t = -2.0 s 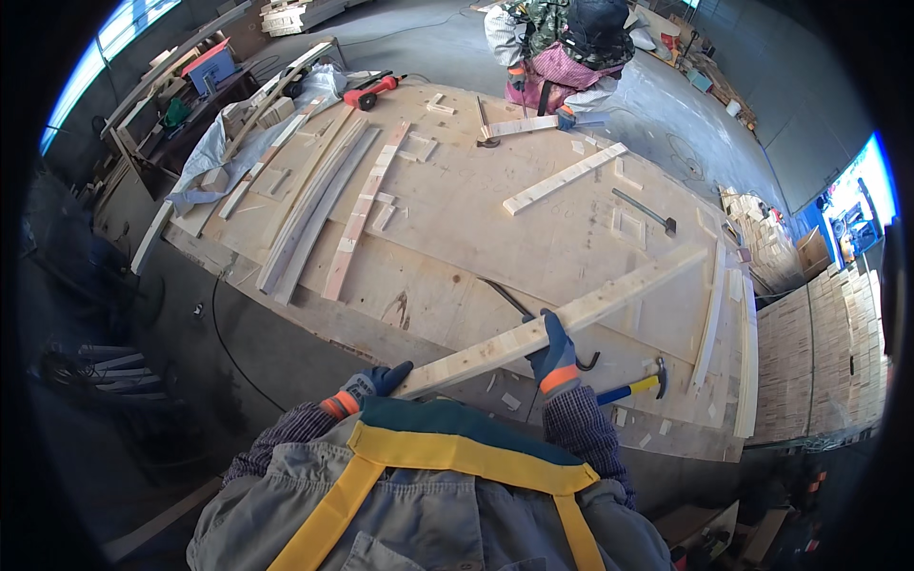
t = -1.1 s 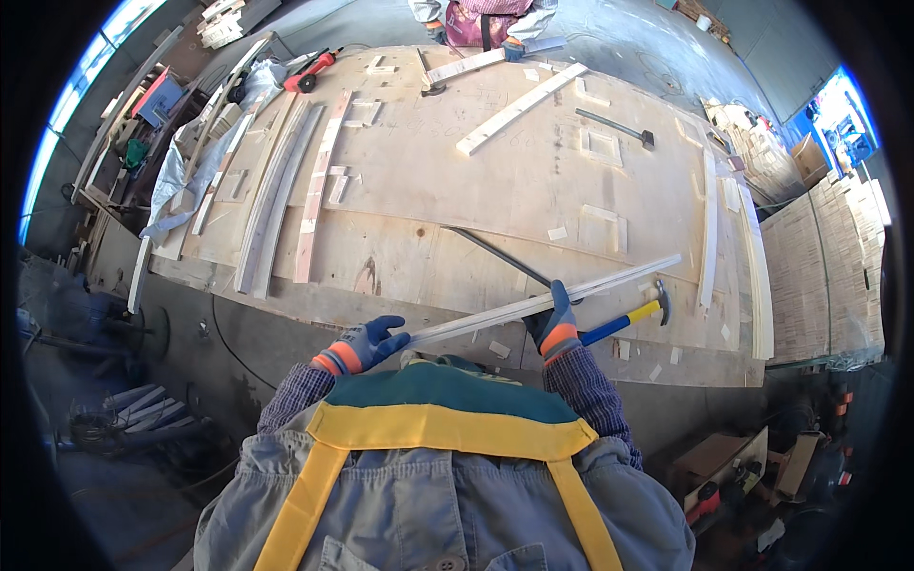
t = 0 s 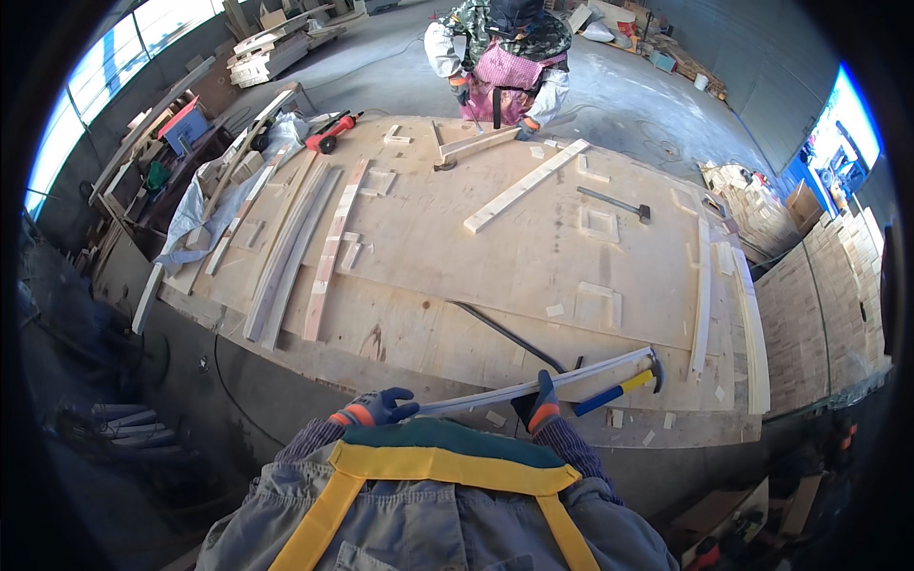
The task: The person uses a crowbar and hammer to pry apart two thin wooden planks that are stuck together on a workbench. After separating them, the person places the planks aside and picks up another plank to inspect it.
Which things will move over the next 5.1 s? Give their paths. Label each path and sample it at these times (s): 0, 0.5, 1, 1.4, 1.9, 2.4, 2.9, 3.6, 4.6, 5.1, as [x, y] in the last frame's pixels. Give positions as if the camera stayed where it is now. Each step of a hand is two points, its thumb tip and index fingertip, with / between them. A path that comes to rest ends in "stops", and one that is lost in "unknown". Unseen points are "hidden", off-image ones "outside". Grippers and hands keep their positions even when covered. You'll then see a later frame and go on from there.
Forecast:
wooden plank with pink patch: [531, 387] [508, 384] [493, 376] [488, 367] [485, 351] [478, 349] [491, 367] [501, 367] [503, 372] [505, 381]
black crowbar: [514, 337] [514, 337] [514, 337] [514, 337] [507, 339] [485, 352] [507, 444] [433, 378] [444, 331] [448, 338]
left hand: [412, 410]/[404, 396] [392, 397]/[385, 388] [380, 383]/[384, 373] [367, 372]/[372, 360] [355, 353]/[357, 338] [355, 345]/[355, 337] [381, 364]/[380, 362] [399, 361]/[401, 350] [398, 366]/[402, 356] [396, 375]/[403, 359]
right hand: [543, 372]/[529, 379] [524, 389]/[517, 393] [477, 390]/[478, 393] [506, 408]/[526, 404] [529, 376]/[543, 368] [508, 406]/[516, 400] [519, 519]/[525, 523] [489, 472]/[496, 451] [522, 409]/[531, 392] [515, 419]/[517, 405]

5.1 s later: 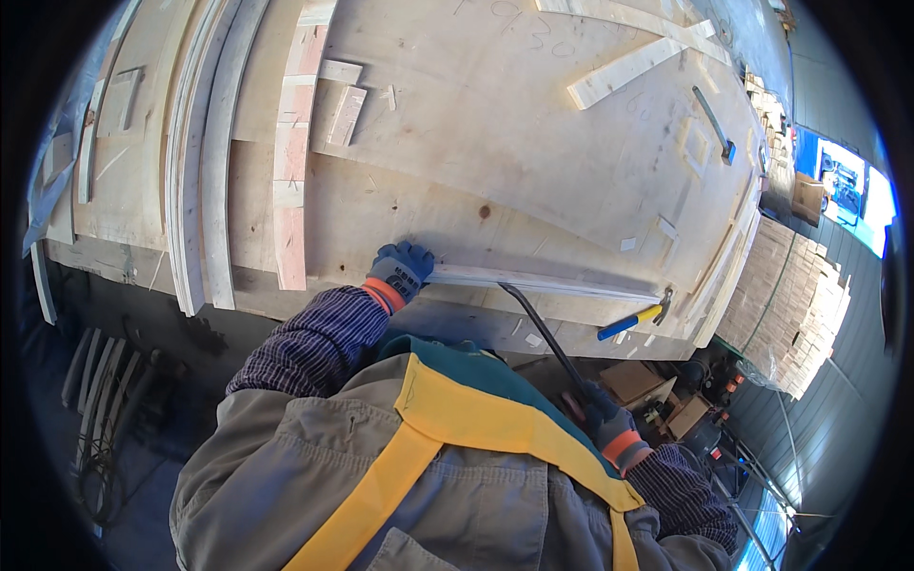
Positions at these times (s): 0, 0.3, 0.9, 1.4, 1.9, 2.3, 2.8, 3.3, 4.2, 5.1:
wooden plank with pink patch: [540, 284] [533, 270] [539, 271] [547, 269] [553, 271] [553, 271] [553, 271] [553, 271] [555, 216] [608, 109]
pale wooden plank: [646, 59] [646, 59] [646, 59] [646, 59] [646, 59] [647, 56] [652, 62] [702, 139] [747, 264] [673, 334]
black crowbar: [563, 357] [536, 330] [573, 335] [567, 377] [534, 347] [608, 354] [589, 335] [570, 349] [576, 348] [531, 311]
left hand: [416, 281]/[423, 256] [429, 278]/[417, 257] [419, 268]/[423, 248] [422, 263]/[426, 246] [448, 250]/[448, 200] [550, 118]/[544, 66] [589, 103]/[571, 97] [633, 163]/[630, 190] [477, 412]/[481, 358] [446, 434]/[460, 386]
right hand: [586, 408]/[584, 383] [535, 399]/[543, 369] [559, 403]/[567, 383] [547, 429]/[557, 406] [510, 390]/[505, 376] [539, 368]/[532, 352] [521, 373]/[511, 361] [513, 334]/[505, 325] [576, 211]/[578, 228] [515, 292]/[519, 278]

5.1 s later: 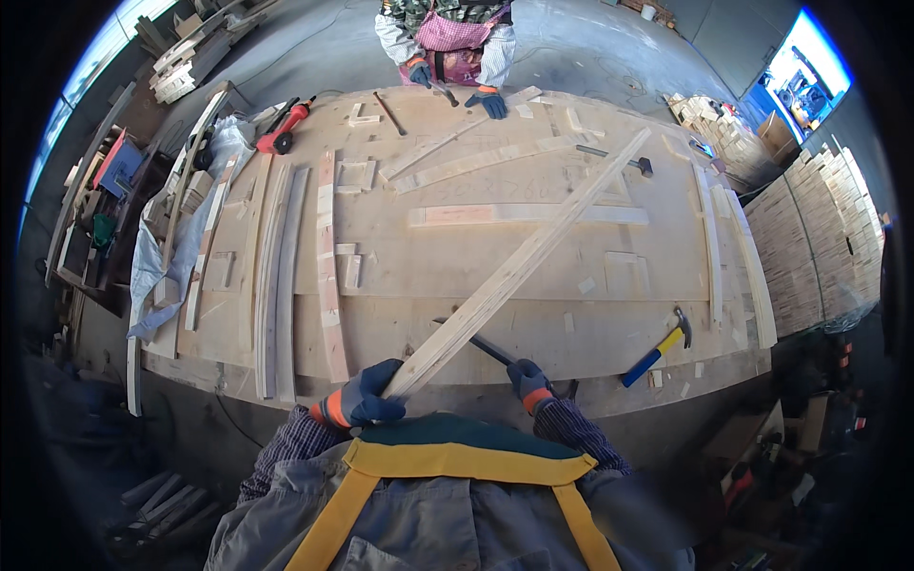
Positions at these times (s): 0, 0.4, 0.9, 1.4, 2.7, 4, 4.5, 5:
pale wooden plank: [526, 260] [540, 327] [597, 344] [560, 341] [512, 330] [506, 330] stops
black crowbar: [500, 354] [505, 361] [510, 372] [590, 419] [535, 401] [527, 388] [555, 409] [558, 427]
left hand: [403, 408]/[416, 379] [411, 426]/[420, 400] [456, 428]/[462, 411] [449, 391]/[453, 383] [443, 367]/[445, 355] [459, 379]/[453, 361] [458, 384]/[455, 365] [451, 382]/[455, 367]
right hand: [507, 364]/[514, 358] [524, 387]/[537, 368] [517, 398]/[520, 394] [602, 460]/[599, 467] [570, 442]/[572, 417] [553, 423]/[552, 424] [573, 436]/[574, 431] [565, 469]/[568, 465]

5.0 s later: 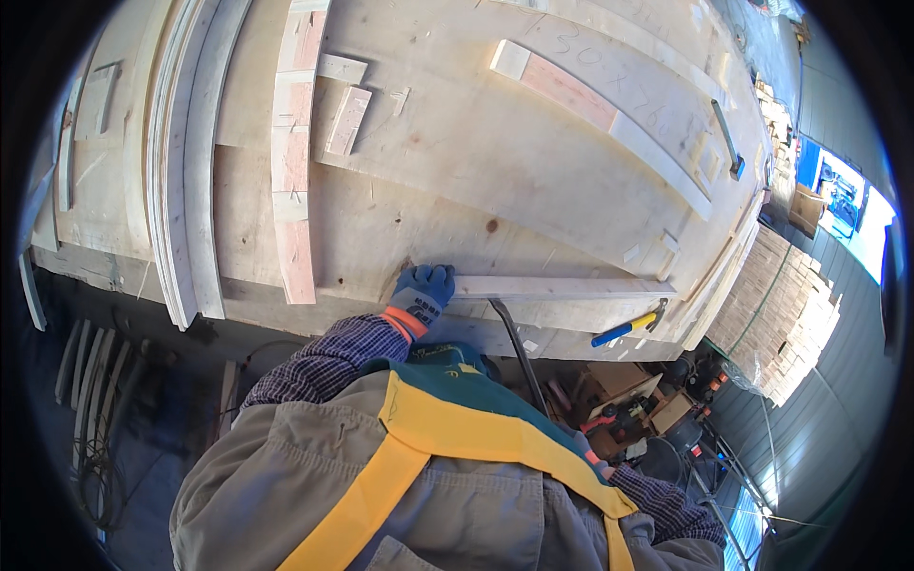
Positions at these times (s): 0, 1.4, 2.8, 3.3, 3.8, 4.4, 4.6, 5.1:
pale wooden plank: [546, 287] [558, 266] [562, 268] [570, 265] stops
black crowbar: [528, 371] [523, 337] [478, 403] [441, 392] [430, 349] [507, 320] [521, 304] [517, 325]
yellow and blue claw hammer: [633, 325] [633, 325] [633, 325] [620, 305] [631, 325] [679, 433] [700, 497] [661, 520]
left hand: [437, 287]/[448, 269] [432, 266]/[429, 239] [512, 365]/[514, 373] [487, 342]/[488, 328] [481, 309]/[484, 304] [530, 324]/[529, 324] [537, 314]/[534, 313] [539, 322]/[539, 323]
right hand: [533, 438]/[530, 423] [534, 391]/[530, 363] [572, 283]/[591, 257] [602, 293]/[612, 300] [617, 310]/[617, 309] [653, 409]/[675, 401] [683, 445]/[708, 449] [698, 452]/[710, 468]

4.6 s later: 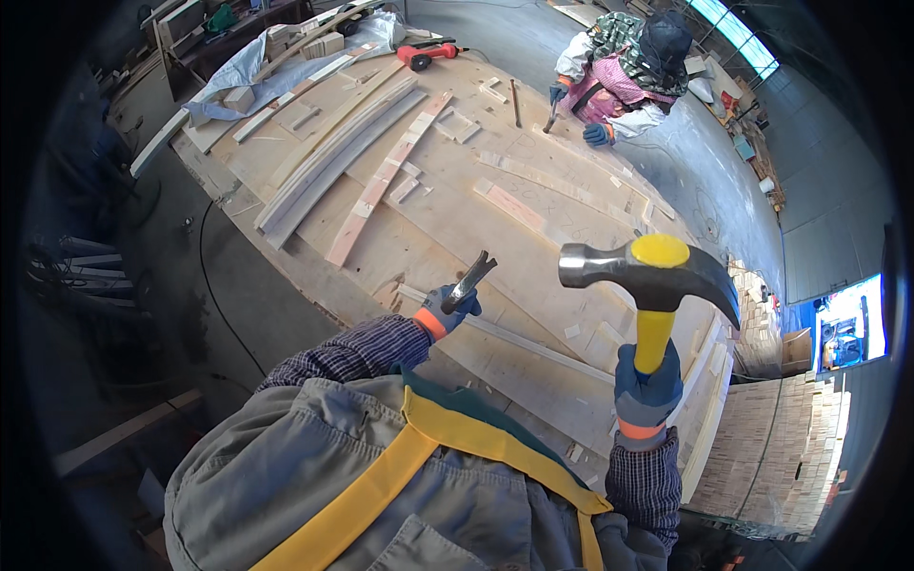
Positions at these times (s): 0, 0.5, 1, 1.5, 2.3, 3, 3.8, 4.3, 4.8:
black crowbar: [464, 287] [460, 302] [443, 278] [452, 283] [455, 283] [433, 276] [402, 303] [411, 297] [433, 338]
yellow and blue claw hammer: [653, 335] [585, 312] [621, 263] [668, 269] [678, 271] [598, 262] [540, 406] [571, 435] [562, 406]
left hand: [475, 297]/[475, 308] [475, 302]/[476, 309] [469, 294]/[470, 309] [471, 293]/[473, 306] [472, 293]/[472, 299] [464, 294]/[468, 305] [445, 300]/[448, 311] [437, 287]/[443, 275] [383, 336]/[395, 330]
right hand: [620, 351]/[643, 327] [627, 322]/[630, 292] [638, 297]/[645, 265] [639, 296]/[655, 261] [663, 293]/[683, 259] [633, 292]/[636, 254] [521, 422]/[527, 417] [550, 433]/[553, 433] [541, 391]/[544, 391]

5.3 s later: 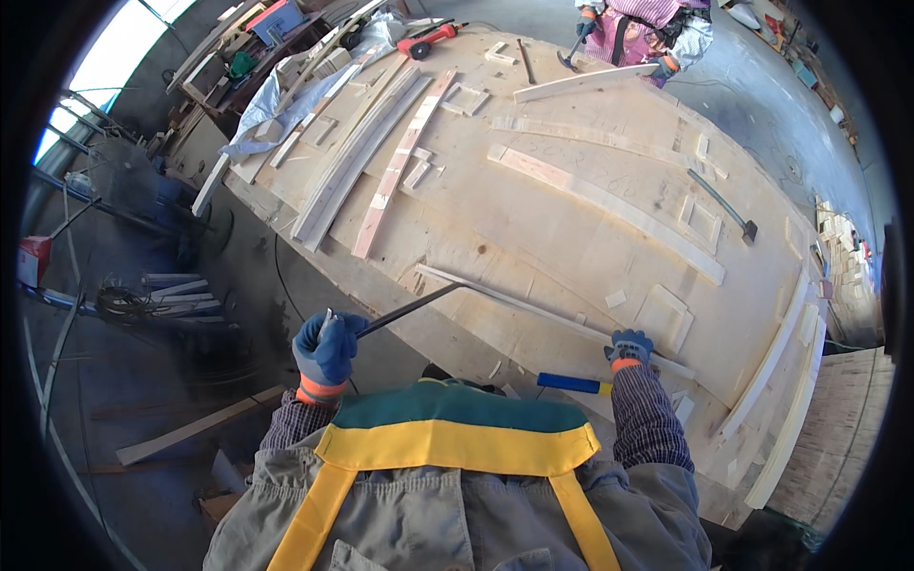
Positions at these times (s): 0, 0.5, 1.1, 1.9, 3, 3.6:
black crowbar: [388, 317] [435, 265] [439, 286] [436, 299] [426, 295] [440, 274]
left hand: [334, 317]/[351, 325] [405, 249]/[418, 261] [399, 313]/[411, 318] [411, 363]/[419, 359] [405, 335]/[418, 334] [398, 275]/[418, 290]
right hand: [606, 352]/[617, 339] [607, 349]/[620, 337] [599, 347]/[621, 339] [517, 283]/[529, 283] [540, 333]/[554, 313] [537, 351]/[552, 340]

